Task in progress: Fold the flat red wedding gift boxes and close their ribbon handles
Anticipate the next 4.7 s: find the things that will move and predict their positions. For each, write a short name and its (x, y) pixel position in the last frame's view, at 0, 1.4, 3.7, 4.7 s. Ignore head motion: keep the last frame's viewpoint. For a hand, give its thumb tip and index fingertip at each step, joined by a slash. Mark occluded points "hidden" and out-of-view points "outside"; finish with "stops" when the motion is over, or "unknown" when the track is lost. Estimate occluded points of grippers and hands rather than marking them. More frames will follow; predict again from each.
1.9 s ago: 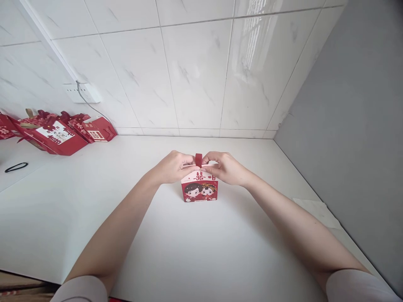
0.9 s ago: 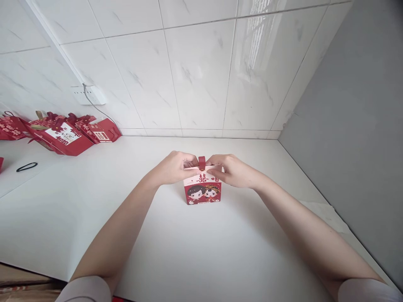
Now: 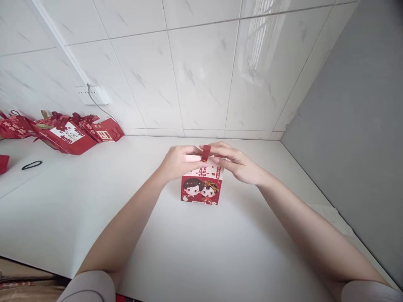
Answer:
red wedding gift box with cartoon couple: (201, 183) (207, 176) (204, 162) (205, 165)
left hand: (207, 163)/(207, 157) (198, 168)/(197, 168) (198, 169)/(197, 157) (201, 171)/(200, 162)
right hand: (215, 158)/(201, 153) (216, 163)/(214, 166) (212, 167)/(211, 153) (206, 182)/(212, 148)

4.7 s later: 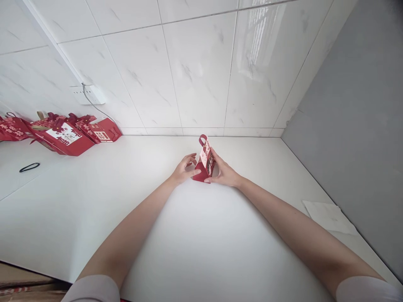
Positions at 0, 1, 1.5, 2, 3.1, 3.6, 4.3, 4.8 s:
red wedding gift box with cartoon couple: (204, 164) (205, 161) (205, 162) (205, 161) (205, 152) (203, 157) (201, 166) (206, 162)
left hand: (200, 171)/(200, 161) (199, 166)/(204, 163) (199, 167)/(203, 165) (199, 167)/(203, 164) (198, 165)/(190, 158) (193, 159)/(196, 161) (201, 173)/(195, 148) (202, 167)/(200, 153)
right hand: (206, 182)/(211, 147) (210, 165)/(209, 148) (210, 166)/(209, 149) (210, 166)/(208, 150) (214, 164)/(215, 162) (216, 158)/(215, 161) (213, 162)/(211, 159) (211, 162)/(209, 150)

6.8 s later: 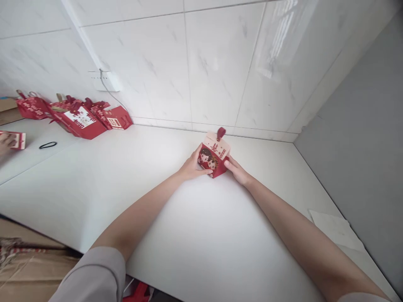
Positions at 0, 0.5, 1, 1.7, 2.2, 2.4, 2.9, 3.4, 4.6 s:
red wedding gift box with cartoon couple: (213, 156) (206, 158) (207, 165) (191, 178) (195, 186) (193, 184) (202, 189) (203, 191) (200, 192)
left hand: (209, 171)/(200, 142) (195, 161)/(196, 156) (182, 151)/(185, 147) (188, 155)/(187, 158) (188, 161)/(191, 166) (188, 151)/(191, 157) (196, 176)/(196, 172) (205, 171)/(192, 175) (197, 176)/(182, 177)

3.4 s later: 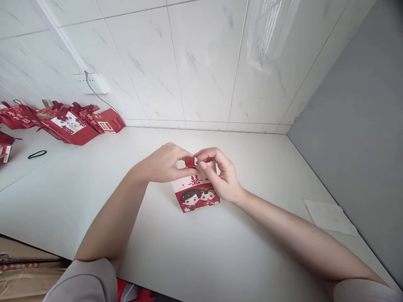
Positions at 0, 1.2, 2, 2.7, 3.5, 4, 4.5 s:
left hand: (199, 170)/(186, 175) (192, 176)/(177, 178) (193, 176)/(187, 181) (196, 176)/(192, 174) (192, 175)/(189, 176) (185, 176)/(186, 177) (185, 176)/(192, 178)
right hand: (202, 164)/(199, 163) (201, 172)/(208, 177) (201, 174)/(203, 181) (208, 173)/(204, 178) (208, 174)/(204, 178) (205, 176)/(198, 177) (207, 178)/(202, 179)

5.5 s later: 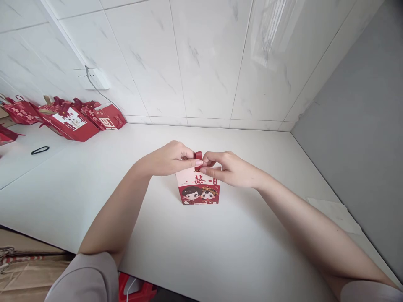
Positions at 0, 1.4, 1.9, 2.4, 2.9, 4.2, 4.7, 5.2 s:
left hand: (199, 164)/(181, 169) (196, 174)/(189, 177) (197, 170)/(191, 173) (191, 157)/(194, 160) (192, 155)/(180, 166) (196, 163)/(184, 176) stops
right hand: (204, 170)/(206, 173) (200, 172)/(200, 173) (203, 169)/(201, 171) (206, 154)/(205, 159) (204, 157)/(193, 160) (201, 168)/(203, 172) stops

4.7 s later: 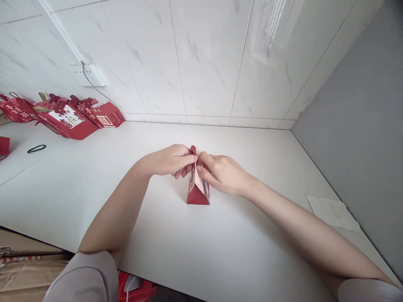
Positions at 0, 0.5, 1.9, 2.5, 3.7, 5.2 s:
left hand: (197, 161)/(186, 176) (196, 162)/(185, 176) (200, 162)/(192, 178) (200, 161)/(191, 181) (197, 166)/(199, 168) (207, 167)/(200, 171)
right hand: (200, 167)/(203, 170) (201, 166)/(202, 171) (203, 164)/(203, 167) (207, 162)/(207, 168) (208, 165)/(207, 169) (210, 168)/(204, 158)

